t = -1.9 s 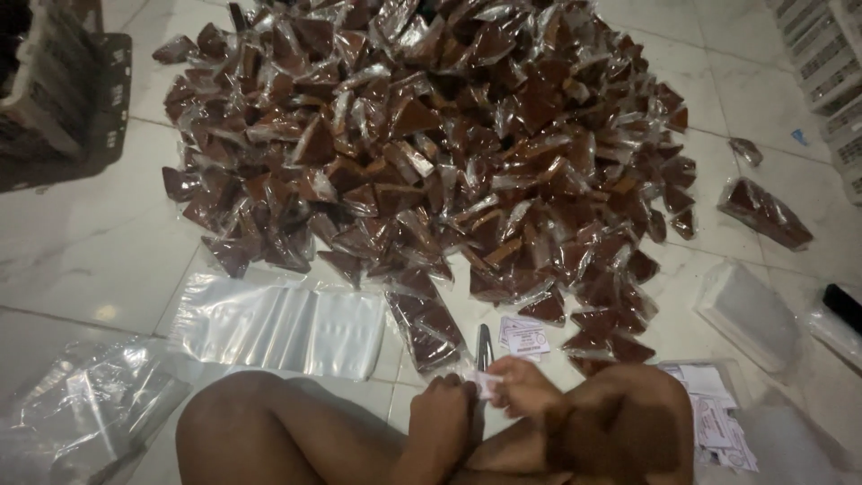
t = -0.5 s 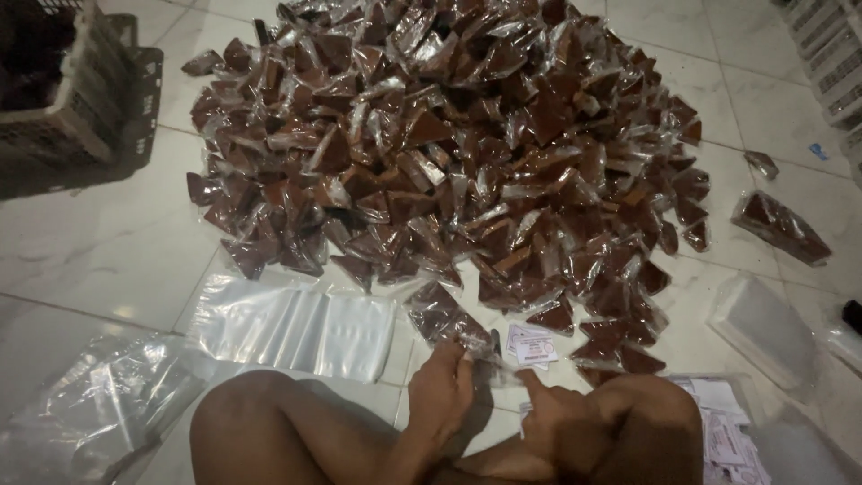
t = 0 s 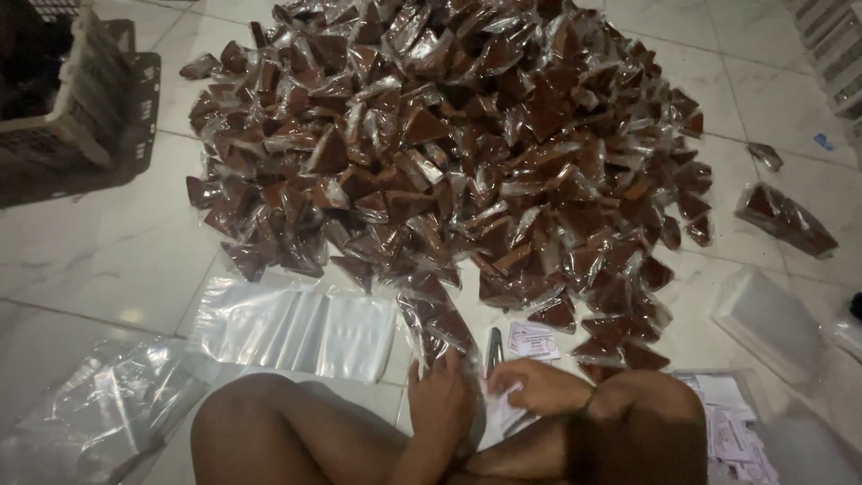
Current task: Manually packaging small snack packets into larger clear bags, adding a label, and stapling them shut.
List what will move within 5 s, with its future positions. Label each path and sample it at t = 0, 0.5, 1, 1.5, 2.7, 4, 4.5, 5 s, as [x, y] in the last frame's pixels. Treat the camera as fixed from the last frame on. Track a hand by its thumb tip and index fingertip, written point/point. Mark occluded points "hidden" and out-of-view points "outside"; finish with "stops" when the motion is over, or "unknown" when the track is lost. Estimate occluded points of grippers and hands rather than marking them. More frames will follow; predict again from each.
stapler: [494, 350] [543, 349] stops
white paper label: [505, 408] [511, 392] [516, 378] [480, 354] [483, 352] [456, 331] [452, 320] [436, 315]
small stack of labels: [532, 341] [567, 331] [574, 339] stops
left hand: [467, 382]/[450, 357] [482, 344]/[477, 335] [494, 396]/[493, 362] [501, 394]/[491, 369] [493, 390]/[486, 380] [439, 329]/[429, 299] [441, 329]/[426, 296] [480, 383]/[472, 353]
right hand: [521, 403]/[489, 390] [561, 366]/[540, 327] [521, 380]/[519, 372] [499, 371]/[492, 360] [497, 368]/[496, 365] [468, 333]/[486, 346] [459, 343]/[480, 345] [480, 355]/[467, 332]

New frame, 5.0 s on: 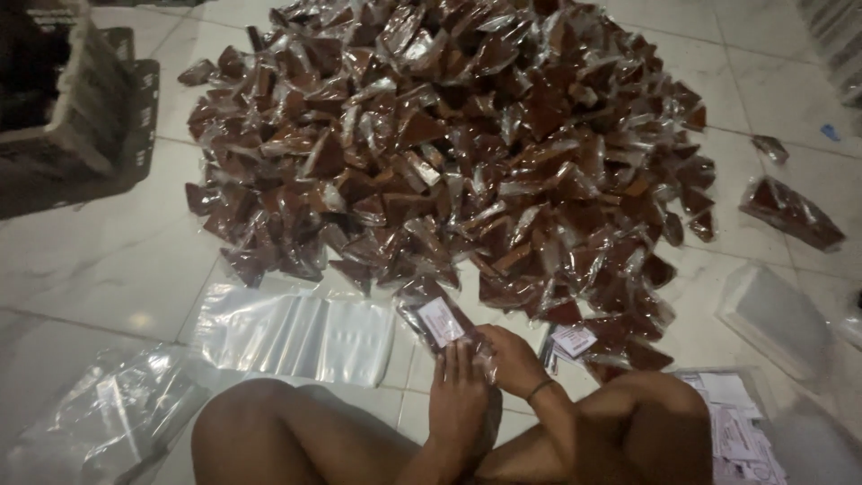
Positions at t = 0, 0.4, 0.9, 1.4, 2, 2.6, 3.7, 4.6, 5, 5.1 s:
clear bag of snacks with label: [442, 325] [432, 335] [433, 321] [428, 326] [426, 327] [427, 335] [437, 331] stops
white paper label: [440, 321] [431, 335] [428, 315] [422, 317] [416, 312] [424, 327] [432, 323] [432, 316] stops
wrapped brown snack packet: hidden hidden [499, 303] [491, 319] [505, 316] [473, 413] hidden hidden hidden hidden
wrapped brown snack packet: hidden hidden hidden hidden hidden [491, 320] [502, 345] [492, 370] hidden hidden
left hand: [485, 389]/[477, 359] [472, 379]/[464, 348] [481, 374]/[467, 345] [463, 350]/[450, 320] [415, 332]/[437, 319] [434, 354]/[509, 388] [471, 405]/[481, 378] [507, 425]/[513, 400] [508, 405]/[507, 399] [493, 399]/[484, 379]
right hand: [484, 361]/[472, 338] [482, 361]/[473, 341] [496, 298]/[506, 301] [478, 290]/[470, 270] [507, 324]/[501, 287] [489, 443]/[457, 403] [509, 366]/[508, 319] [495, 362]/[490, 368] [493, 378]/[487, 360] [486, 380]/[491, 373]

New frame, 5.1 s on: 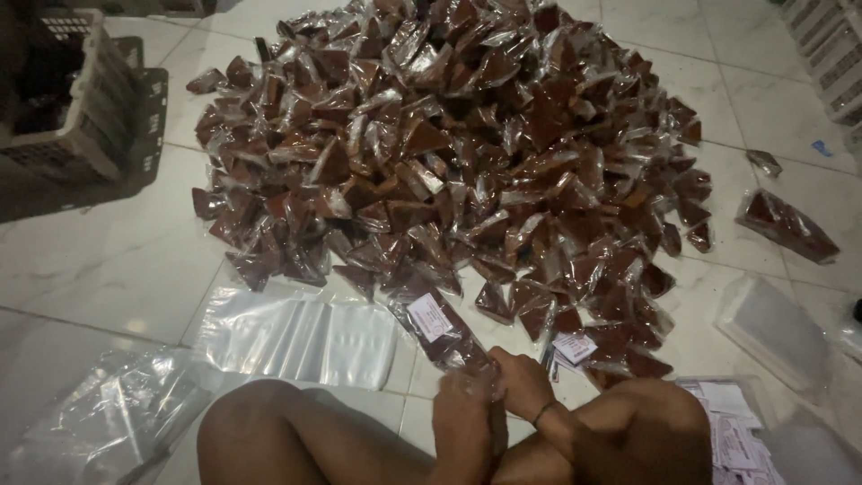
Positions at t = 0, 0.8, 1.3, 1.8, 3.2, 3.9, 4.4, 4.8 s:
clear bag of snacks with label: [442, 330] [506, 408] [504, 392] [505, 390] [536, 421] [530, 430] [525, 408] [512, 425]
left hand: [493, 398]/[484, 379] [503, 382]/[509, 336] [481, 376]/[492, 335] [478, 386]/[458, 309] [525, 421]/[526, 414] [519, 417]/[513, 415] [521, 415]/[514, 421] [506, 399]/[509, 375]
right hand: [486, 381]/[491, 373] [519, 462]/[514, 422] [528, 417]/[536, 400] [536, 392]/[528, 387] [585, 382]/[582, 370] [574, 427]/[567, 421] [559, 378]/[567, 369] [526, 392]/[524, 387]

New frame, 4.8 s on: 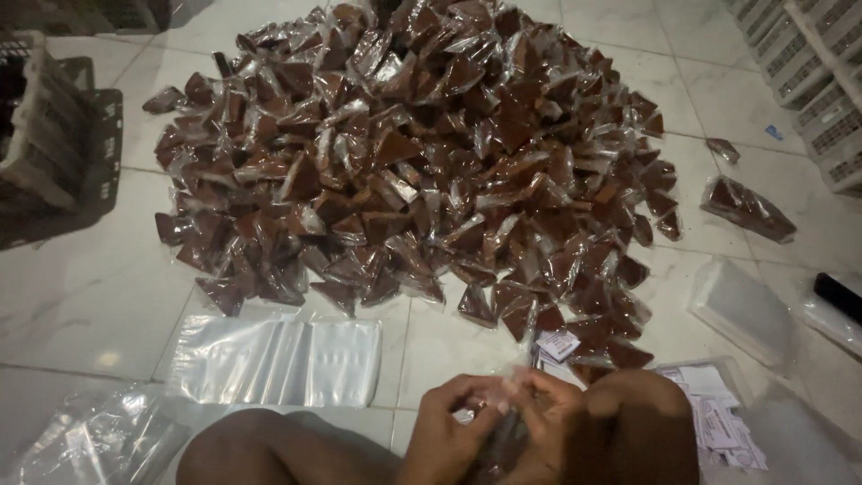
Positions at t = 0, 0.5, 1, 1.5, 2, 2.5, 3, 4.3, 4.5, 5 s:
clear bag of snacks with label: [498, 428] [500, 431] [500, 431] [479, 409] [496, 407] [494, 410] [487, 389] [714, 189] stops
stapler: [531, 345] [531, 345] [531, 345] [529, 340] [567, 334] [536, 351] [522, 377] [509, 410] stops
clear plastic bag: hidden hidden hidden hidden hidden hidden hidden [289, 354] [283, 351] [384, 337]
wrapped brown snack packet: hidden hidden hidden hidden hidden hidden hidden [475, 279] [471, 283] [465, 297]
left hand: [490, 404]/[492, 379] [496, 393]/[498, 397] [496, 394]/[487, 364] [478, 384]/[476, 401] [506, 381]/[510, 387] [521, 383]/[523, 382] [485, 420]/[463, 404] [310, 322]/[299, 324] [278, 307]/[279, 302] [412, 373]/[417, 361]
right hand: [510, 394]/[507, 388] [516, 399]/[508, 393] [508, 410]/[515, 413] [515, 355]/[534, 374] [562, 304]/[554, 314] [546, 316]/[533, 358] [518, 337]/[513, 344] [495, 317]/[501, 312] [483, 307]/[485, 292] [470, 315]/[462, 298]

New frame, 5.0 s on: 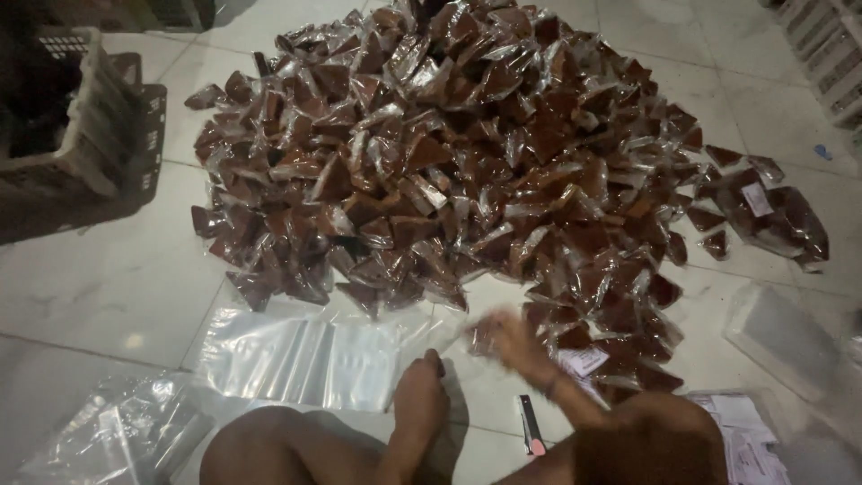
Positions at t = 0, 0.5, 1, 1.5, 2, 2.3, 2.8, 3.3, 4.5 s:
clear plastic bag: [404, 348] [417, 363] [419, 379] [418, 368] [443, 366] [442, 360] [443, 354] [443, 359] [449, 364]
wrapped brown snack packet: [485, 337] [479, 391] [482, 390] [467, 367] [466, 384] hidden hidden hidden hidden
wrapped brown snack packet: [488, 311] [480, 331] stops
wrapped brown snack packet: hidden hidden hidden hidden hidden hidden [546, 266] [476, 281] [506, 355]
left hand: [432, 386]/[437, 374] [428, 377]/[430, 374] [438, 392]/[435, 385] [438, 384]/[436, 369] [456, 392]/[456, 352] [468, 398]/[477, 378] [483, 385]/[466, 351] [439, 361]/[434, 320] [473, 388]/[427, 344]
right hand: [492, 330]/[484, 312] [513, 327]/[524, 303] [489, 382]/[477, 365] [482, 380]/[465, 348] [472, 397]/[469, 365] [478, 392]/[474, 357] [538, 283]/[554, 267] [469, 272]/[472, 284] [510, 378]/[502, 353]

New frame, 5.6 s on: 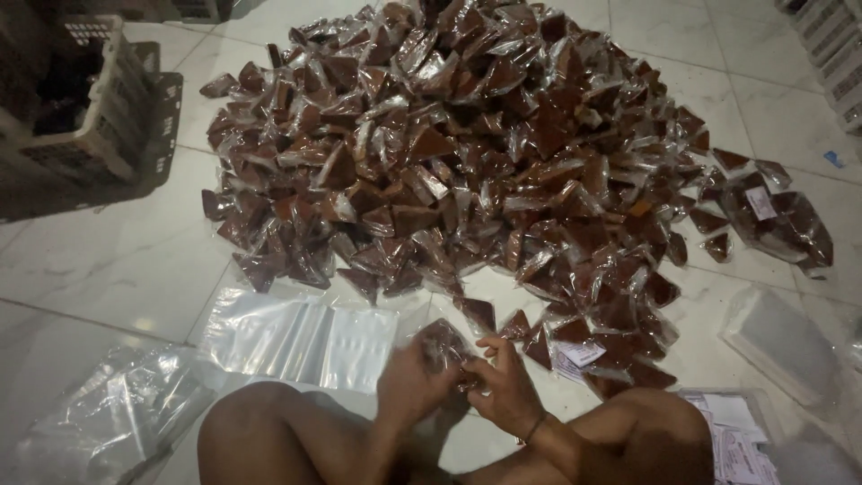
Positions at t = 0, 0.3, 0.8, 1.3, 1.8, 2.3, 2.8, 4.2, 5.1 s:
clear plastic bag: [443, 350] [449, 343] [450, 339] [440, 326] [434, 315] [435, 316] [435, 321] [441, 328] [442, 327]
wrapped brown snack packet: [477, 314] [477, 314] [477, 314] [477, 314] [483, 303] [490, 322] [494, 320] [466, 354] hidden
wrapped brown snack packet: [515, 326] [515, 326] [515, 326] [518, 319] [457, 322] [475, 320] hidden hidden hidden
left hand: [450, 369]/[428, 334] [479, 358]/[451, 324] [494, 393]/[491, 363] [488, 359]/[469, 340] [454, 327]/[450, 300] [471, 355]/[486, 315] [467, 364]/[469, 335] [484, 411]/[471, 363] [472, 358]/[473, 331]
right hand: [472, 387]/[466, 367] [466, 372]/[454, 346] [488, 342]/[474, 324] [524, 327]/[518, 322] [476, 317]/[487, 305] [501, 321]/[483, 310] [500, 340]/[497, 301] [472, 364]/[467, 333] [509, 311]/[487, 300]

